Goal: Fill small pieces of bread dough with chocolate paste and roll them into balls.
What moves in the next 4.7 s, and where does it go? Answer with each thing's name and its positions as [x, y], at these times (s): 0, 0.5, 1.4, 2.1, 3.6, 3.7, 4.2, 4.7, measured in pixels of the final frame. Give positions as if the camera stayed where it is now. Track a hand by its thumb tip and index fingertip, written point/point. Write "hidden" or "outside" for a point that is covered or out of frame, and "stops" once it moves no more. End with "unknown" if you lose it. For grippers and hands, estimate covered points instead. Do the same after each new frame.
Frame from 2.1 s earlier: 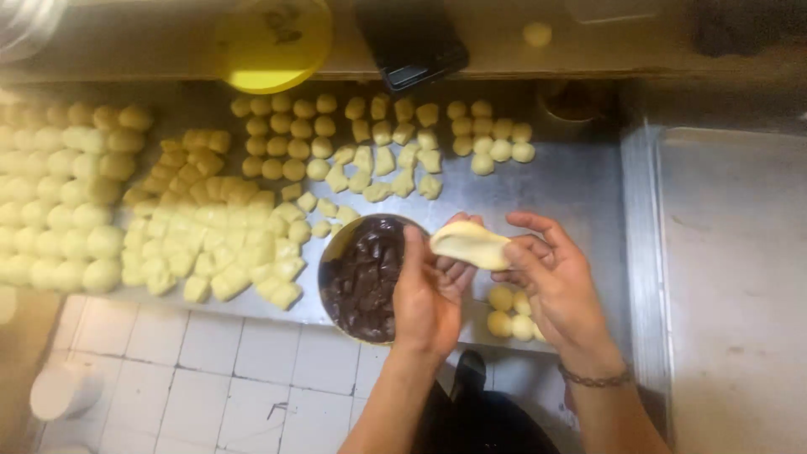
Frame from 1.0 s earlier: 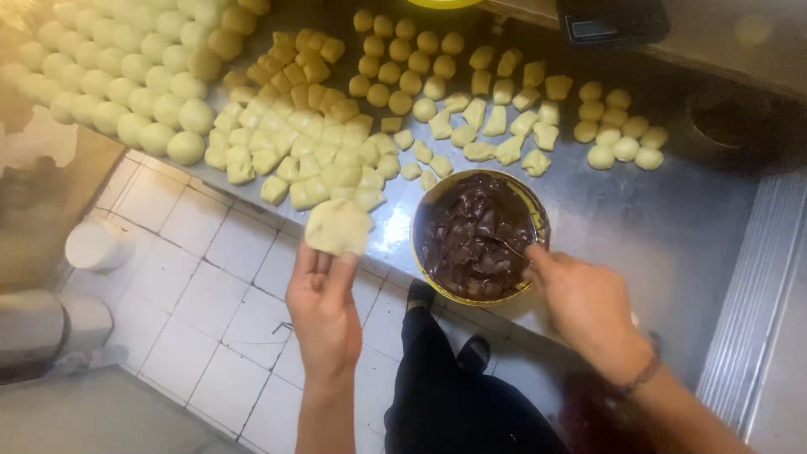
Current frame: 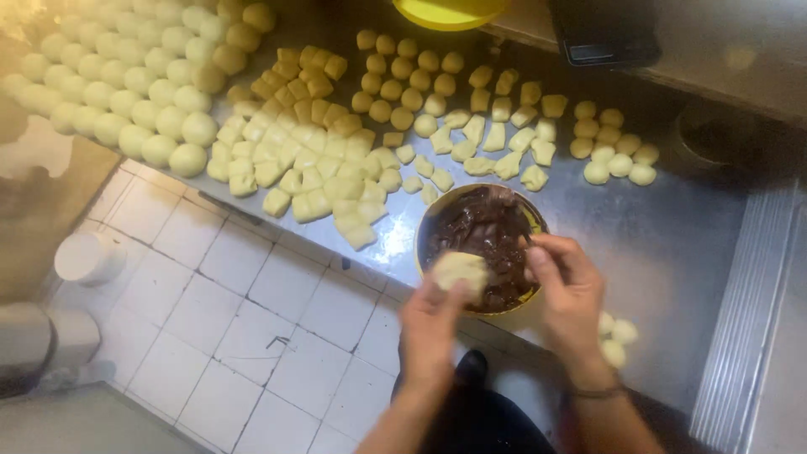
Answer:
small dough piece: [459, 274] [455, 268] [462, 283] [471, 306] [511, 275] [518, 260] [543, 281] [534, 299]
long metal spoon: [525, 230] [485, 271] hidden hidden [559, 286] stops
left hand: [464, 283]/[462, 260] [453, 285]/[453, 249] [476, 313]/[465, 252] [478, 331]/[503, 297] [495, 238]/[552, 248] [460, 208]/[572, 204] [476, 217]/[577, 184] [472, 205]/[565, 175]
right hand: [529, 254]/[525, 242] [507, 289]/[506, 275] [506, 270]/[495, 268] [507, 324]/[528, 277] [537, 320]/[552, 309] [523, 298]/[536, 283] [524, 262]/[544, 242] [519, 295]/[559, 258]

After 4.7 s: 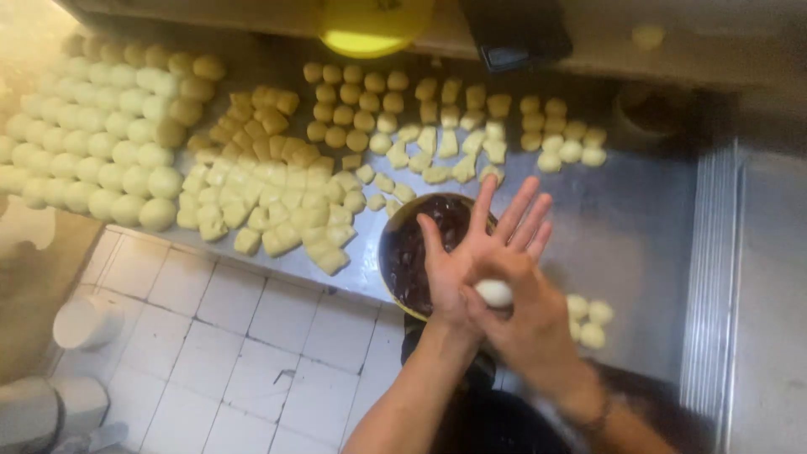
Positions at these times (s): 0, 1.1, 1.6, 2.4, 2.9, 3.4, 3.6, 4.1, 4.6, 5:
small dough piece: [493, 294] [538, 251] stops
small dough piece: [549, 161] [549, 161] [543, 155] [527, 242] [502, 245] [319, 240] [303, 247] [290, 262] [444, 282] [390, 266]
long metal spoon: [506, 277] [506, 277] [506, 277] [506, 277] [506, 277] [506, 277] [465, 255] [438, 254] [474, 193] [446, 265]
left hand: [408, 214]/[491, 172] [218, 281]/[279, 218] [279, 245]/[306, 219] [458, 231]/[485, 221] [496, 265]/[489, 235] [333, 263]/[337, 233] [327, 271]/[303, 233] [287, 283]/[293, 246] [466, 297]/[464, 276] [417, 291]/[409, 253]
right hand: [465, 293]/[491, 252] [537, 284]/[552, 224] [539, 178]/[568, 145] [536, 250]/[543, 217] [566, 215]/[512, 225] [501, 280]/[532, 236] [480, 280]/[492, 264] [467, 256]/[456, 250] [482, 223]/[479, 215] [485, 282]/[481, 270]

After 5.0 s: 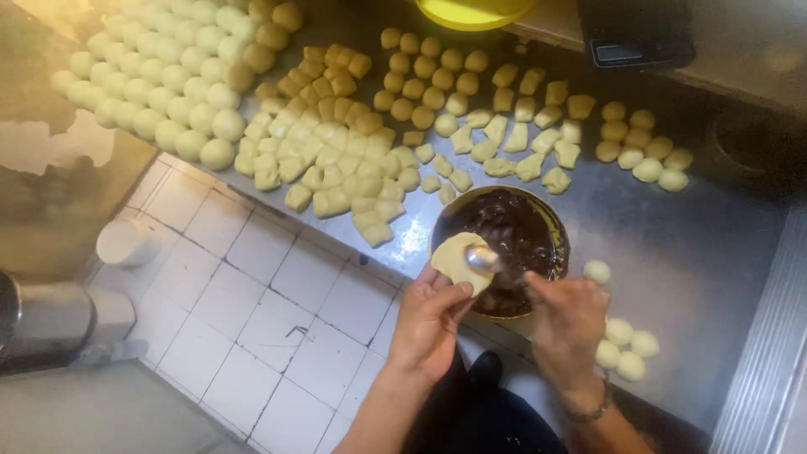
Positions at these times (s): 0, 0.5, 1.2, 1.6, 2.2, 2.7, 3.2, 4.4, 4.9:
small dough piece: [462, 262] [442, 260] [478, 272] [495, 293] [514, 281] [517, 280] [506, 272] [580, 281] [646, 279]
long metal spoon: [507, 269] [533, 257] [538, 264] stops
left hand: [469, 289]/[464, 248] [450, 287]/[436, 236] [460, 304]/[453, 253] [480, 314]/[500, 278] [505, 303]/[502, 268] [513, 298]/[494, 231] [477, 244]/[518, 239] [503, 194]/[600, 171] [479, 352]/[544, 333]
right hand: [542, 293]/[540, 280] [546, 262]/[542, 247] [533, 254]/[524, 251] [512, 337]/[505, 301] [521, 318]/[534, 290] [533, 301]/[539, 286] [515, 306]/[517, 288] [562, 324]/[585, 231] [618, 291]/[636, 256]

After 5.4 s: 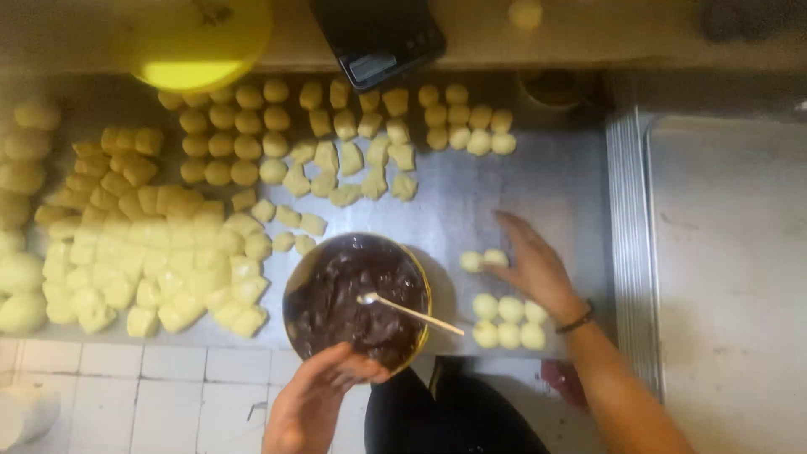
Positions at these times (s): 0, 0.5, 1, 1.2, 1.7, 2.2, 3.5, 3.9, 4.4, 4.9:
small dough piece: [479, 143] [472, 133] [454, 275] [433, 301] [344, 332] [143, 370] [268, 380] [250, 370] [293, 385] [326, 383]
long metal spoon: [412, 313] [412, 313] [412, 313] [412, 313] [412, 313] [412, 313] [373, 306] [376, 338] [379, 343] [381, 348]
left hand: [285, 431]/[345, 349] [329, 365]/[347, 313] [467, 251]/[456, 220] [407, 267]/[425, 243] [386, 293]/[372, 252] [224, 338]/[177, 300] [340, 349]/[320, 291] [310, 349]/[297, 298] [357, 362]/[329, 298] [301, 361]/[330, 323]
right hand: [485, 266]/[499, 210] [479, 149]/[497, 119] [497, 274]/[520, 208] [469, 268]/[482, 222] [452, 228]/[408, 224] [437, 319]/[454, 271] [430, 309]/[416, 295] [427, 336]/[413, 320] [395, 301]/[375, 295] [413, 298]/[394, 298]

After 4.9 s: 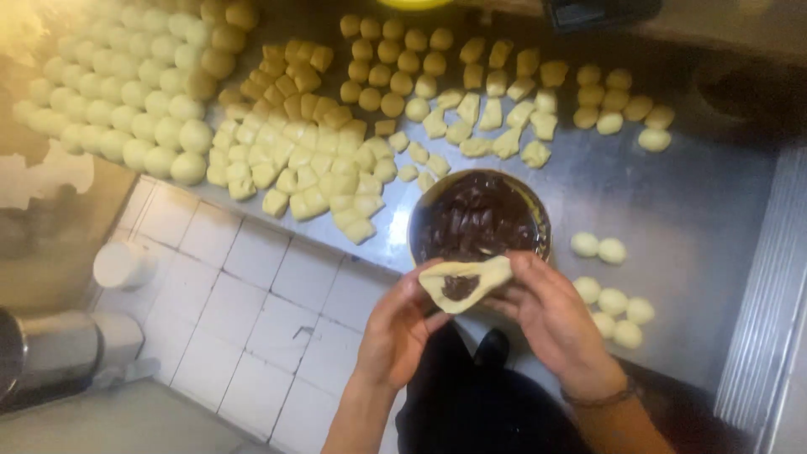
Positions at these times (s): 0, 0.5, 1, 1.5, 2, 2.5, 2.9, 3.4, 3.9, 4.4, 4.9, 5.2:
small dough piece: [462, 284] [446, 283] [450, 292] [472, 355] [488, 321] [493, 329] [488, 316] [481, 294] [556, 287] [607, 309] [687, 270] [652, 257]
left hand: [410, 283]/[438, 261] [436, 305]/[433, 251] [434, 330]/[423, 269] [467, 377]/[462, 332] [488, 389]/[491, 320] [490, 350]/[489, 295] [479, 310]/[487, 255] [410, 215]/[521, 182] [474, 220]/[575, 184] [509, 204]/[613, 171] [504, 189]/[573, 170] [357, 181]/[430, 135]
right hand: [523, 260]/[501, 258] [497, 271]/[469, 258] [505, 269]/[479, 267] [486, 400]/[473, 388] [513, 323]/[518, 308] [522, 343]/[522, 314] [507, 339]/[501, 290] [499, 314]/[512, 307] [499, 299]/[514, 278] [549, 309]/[592, 255] [654, 291]/[722, 225] [628, 270]/[671, 223]

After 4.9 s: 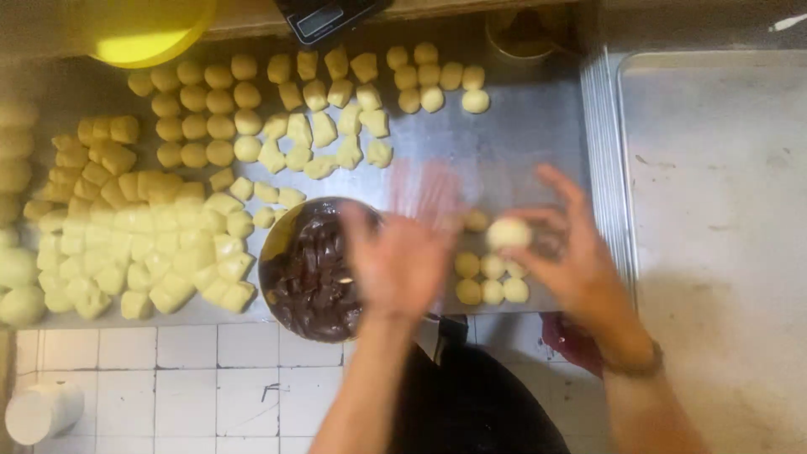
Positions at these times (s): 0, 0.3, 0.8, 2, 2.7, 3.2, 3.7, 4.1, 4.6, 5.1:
small dough piece: [508, 235] [513, 212] [488, 222] stops
small dough piece: [475, 101] [475, 101] [475, 101] [394, 228] [375, 228] [378, 242] [423, 270] [158, 306] [174, 321] [189, 325]
long metal spoon: [351, 281] [351, 281] [351, 281] [351, 281] [351, 281] [351, 281] [351, 281] [351, 281] [309, 280] [338, 279]
left hand: [337, 204]/[405, 159] [173, 250]/[238, 174] [155, 249]/[226, 203] [325, 223]/[362, 204] [357, 261]/[345, 213] [345, 288]/[348, 228] [395, 328]/[406, 288] [177, 327]/[136, 293] [191, 345]/[161, 306] [203, 348]/[175, 309]
right hand: [505, 253]/[541, 172] [506, 224]/[526, 169] [489, 161]/[497, 129] [442, 228]/[444, 192] [386, 231]/[387, 200] [393, 217]/[386, 211] [442, 209]/[364, 185] [395, 315]/[407, 267] [358, 286]/[356, 279] [356, 276]/[360, 267]

